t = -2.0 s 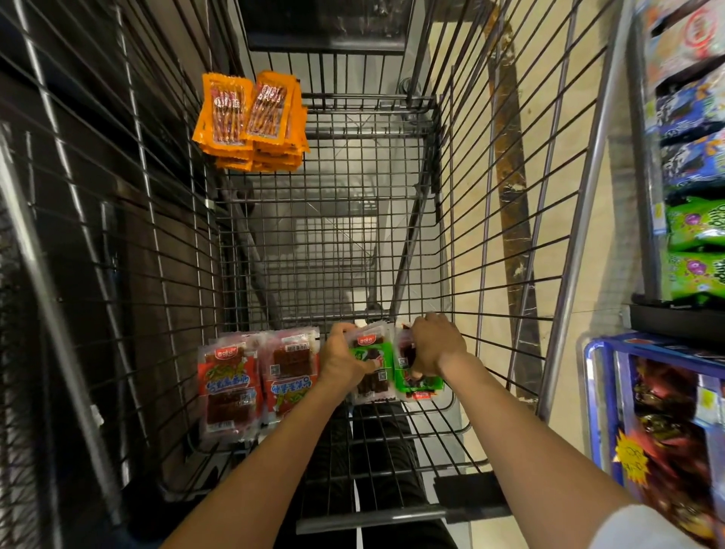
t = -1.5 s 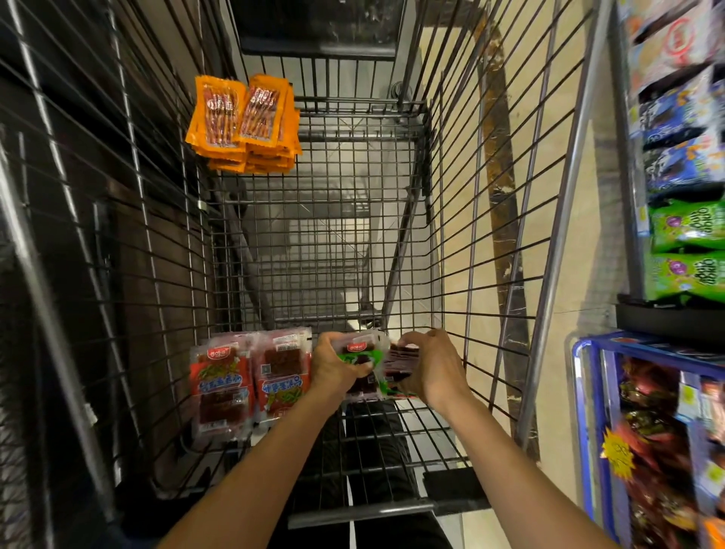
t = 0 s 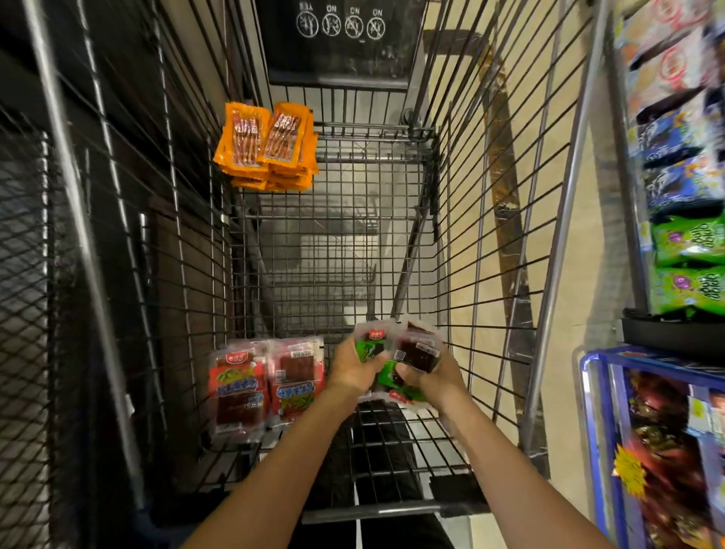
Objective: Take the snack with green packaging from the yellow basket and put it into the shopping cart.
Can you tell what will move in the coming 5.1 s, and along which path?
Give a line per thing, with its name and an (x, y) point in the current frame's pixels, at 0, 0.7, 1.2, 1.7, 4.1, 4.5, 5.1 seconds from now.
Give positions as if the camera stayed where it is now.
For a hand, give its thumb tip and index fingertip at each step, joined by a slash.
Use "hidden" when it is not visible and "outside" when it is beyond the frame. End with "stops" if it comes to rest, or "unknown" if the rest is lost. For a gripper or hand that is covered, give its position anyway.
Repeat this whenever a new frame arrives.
green snack packets: (375, 358) (224, 474) hidden hidden hidden hidden outside
green snack packets: (412, 362) (382, 434) hidden hidden hidden hidden hidden
left hand: (389, 353)/(386, 334) (250, 448)/(247, 395) unknown
right hand: (390, 368)/(404, 331) (354, 447)/(319, 378) unknown

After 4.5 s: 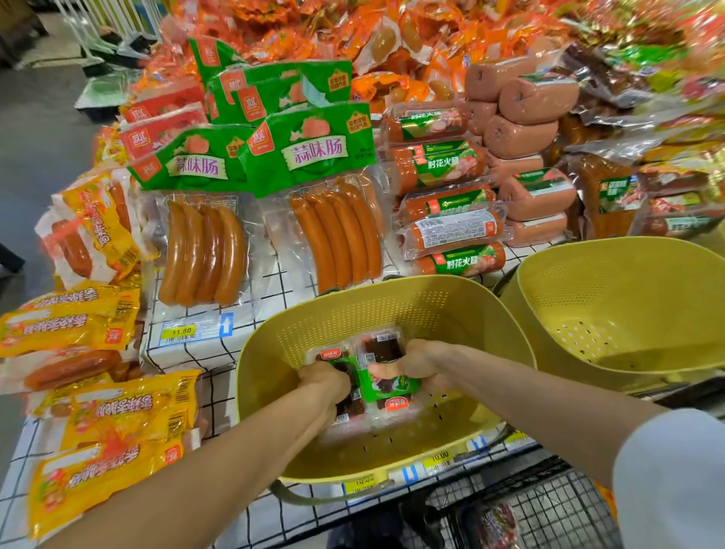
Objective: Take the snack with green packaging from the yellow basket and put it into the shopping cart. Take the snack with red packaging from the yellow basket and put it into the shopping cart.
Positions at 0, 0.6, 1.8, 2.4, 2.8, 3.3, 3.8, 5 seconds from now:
metal wire shopping cart: (549, 509) (549, 509) (549, 509) outside outside outside outside outside
right hand: (364, 373)/(376, 372) (375, 364)/(398, 360) outside outside outside outside outside outside

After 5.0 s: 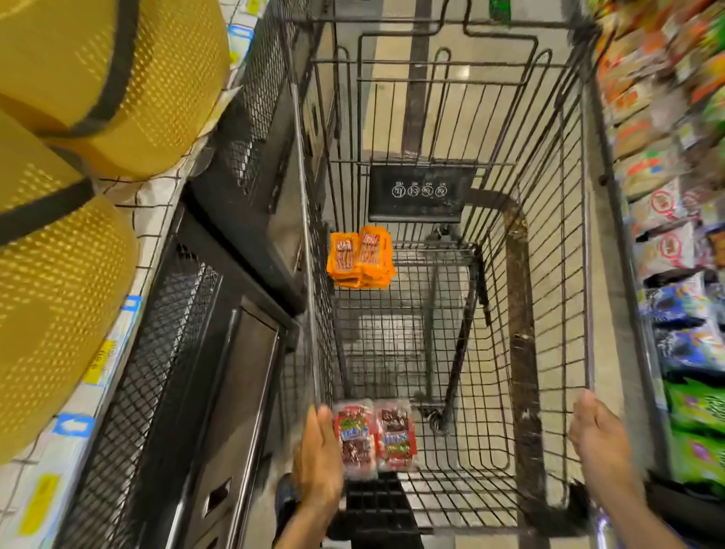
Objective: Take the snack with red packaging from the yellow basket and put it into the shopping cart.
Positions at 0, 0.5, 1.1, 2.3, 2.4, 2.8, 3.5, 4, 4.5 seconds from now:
metal wire shopping cart: (413, 328) (442, 333) (407, 262) (383, 210) stops
red snack packets: (355, 438) (355, 438) (355, 438) (322, 299) (320, 292) (325, 300) (327, 306) stops
red snack packets: (394, 435) (394, 435) (394, 435) (353, 298) (353, 302) (358, 308) stops
left hand: (321, 402)/(341, 402) (324, 366)/(337, 387) (298, 292)/(311, 302) unknown
right hand: (582, 390)/(568, 420) (590, 408)/(575, 437) (540, 304)/(525, 329) (360, 305)/(368, 311) (350, 311)/(355, 315) (350, 316)/(361, 312) stops

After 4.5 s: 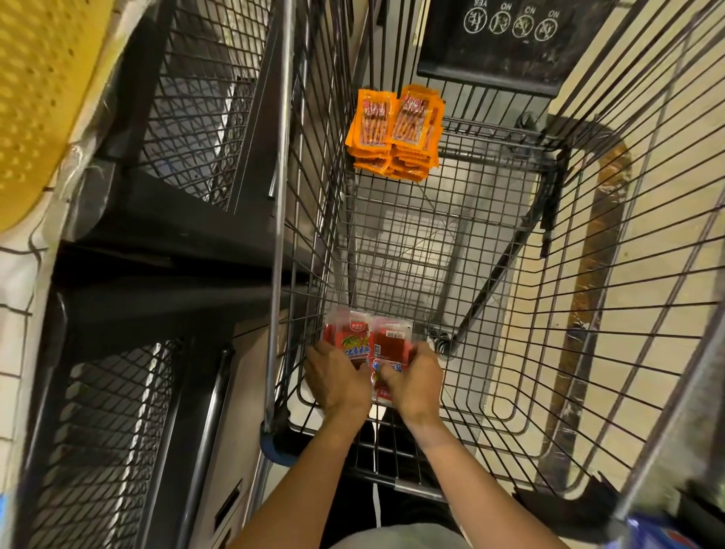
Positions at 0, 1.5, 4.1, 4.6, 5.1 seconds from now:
red snack packets: (351, 348) hidden outside stops
red snack packets: (392, 358) hidden outside stops

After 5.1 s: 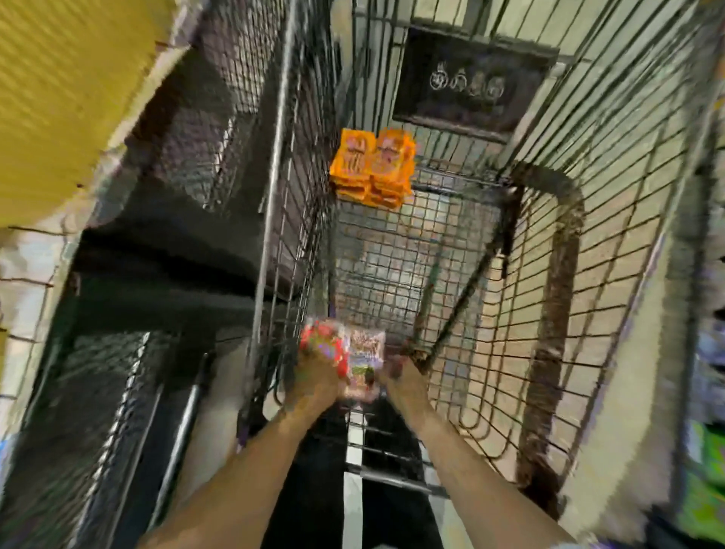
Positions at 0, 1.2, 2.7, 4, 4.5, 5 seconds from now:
red snack packets: (324, 351) (333, 352) hidden hidden hidden outside
red snack packets: (362, 362) (364, 362) hidden outside outside outside
left hand: (333, 364)/(330, 367) (334, 359)/(308, 337) unknown
right hand: (373, 371)/(384, 368) (350, 373)/(368, 362) unknown

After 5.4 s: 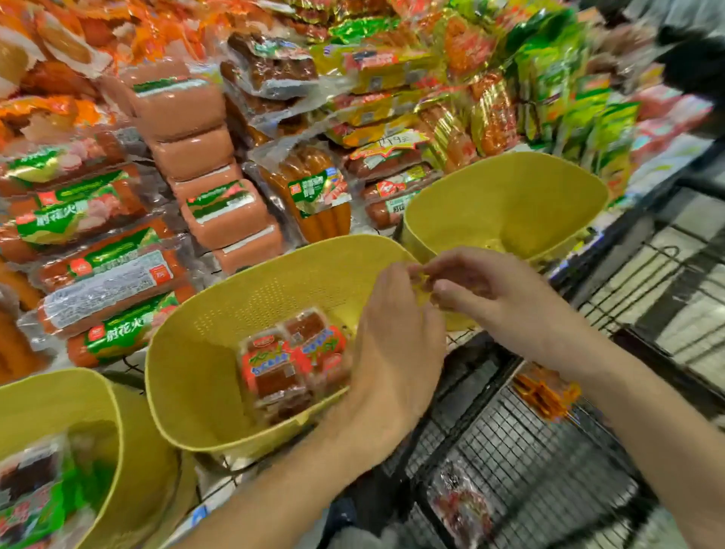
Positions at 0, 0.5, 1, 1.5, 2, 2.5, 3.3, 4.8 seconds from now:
red snack packets: hidden hidden (446, 489) (448, 489) (443, 494) (444, 496) (446, 499) (522, 449)
red snack packets: hidden hidden (468, 522) (463, 523) (465, 527) (465, 529) (463, 535) (598, 464)
left hand: (430, 295)/(430, 267) (501, 480)/(496, 470) (468, 494)/(452, 472) (454, 495)/(449, 467) (450, 507)/(434, 477) (453, 512)/(437, 483) (449, 502)/(440, 488) (551, 460)/(540, 439)
right hand: (427, 286)/(413, 277) (550, 530)/(545, 517) (480, 519)/(479, 515) (466, 522)/(478, 527) (463, 523)/(474, 529) (467, 527)/(480, 534) (465, 532)/(477, 538) (597, 458)/(582, 434)

